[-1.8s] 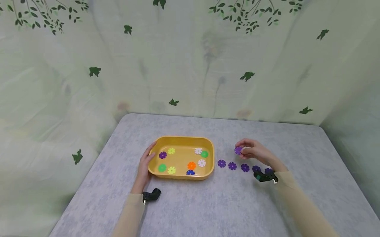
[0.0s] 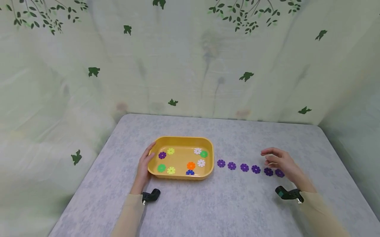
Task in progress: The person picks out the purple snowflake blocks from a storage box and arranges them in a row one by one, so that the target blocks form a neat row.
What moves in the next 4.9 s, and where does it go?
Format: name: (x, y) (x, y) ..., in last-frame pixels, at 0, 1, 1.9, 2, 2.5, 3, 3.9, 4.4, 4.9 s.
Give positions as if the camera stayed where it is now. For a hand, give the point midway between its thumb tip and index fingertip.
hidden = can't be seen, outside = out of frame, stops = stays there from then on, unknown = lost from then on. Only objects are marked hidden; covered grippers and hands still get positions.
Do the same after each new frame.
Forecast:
purple snowflake block: (162, 155) (162, 155) (162, 155) (162, 155) (163, 156) (158, 161) (163, 162) (174, 154) (199, 149)
right hand: (257, 153) (182, 146) (160, 150) (160, 150) (158, 153) (157, 156) (157, 160) (169, 151) (193, 144)

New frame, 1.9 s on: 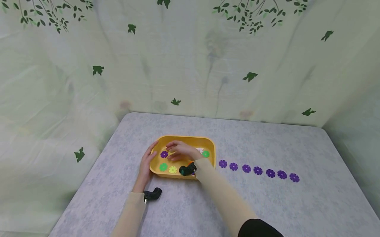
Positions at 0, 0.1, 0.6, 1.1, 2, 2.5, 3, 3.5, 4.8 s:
purple snowflake block: (164, 154) (164, 154) (165, 155) (159, 160) (165, 161) (176, 153) (201, 149) (239, 152) (309, 180)
right hand: (163, 149) (162, 149) (160, 152) (159, 155) (159, 159) (171, 150) (195, 144) (234, 148) (306, 175)

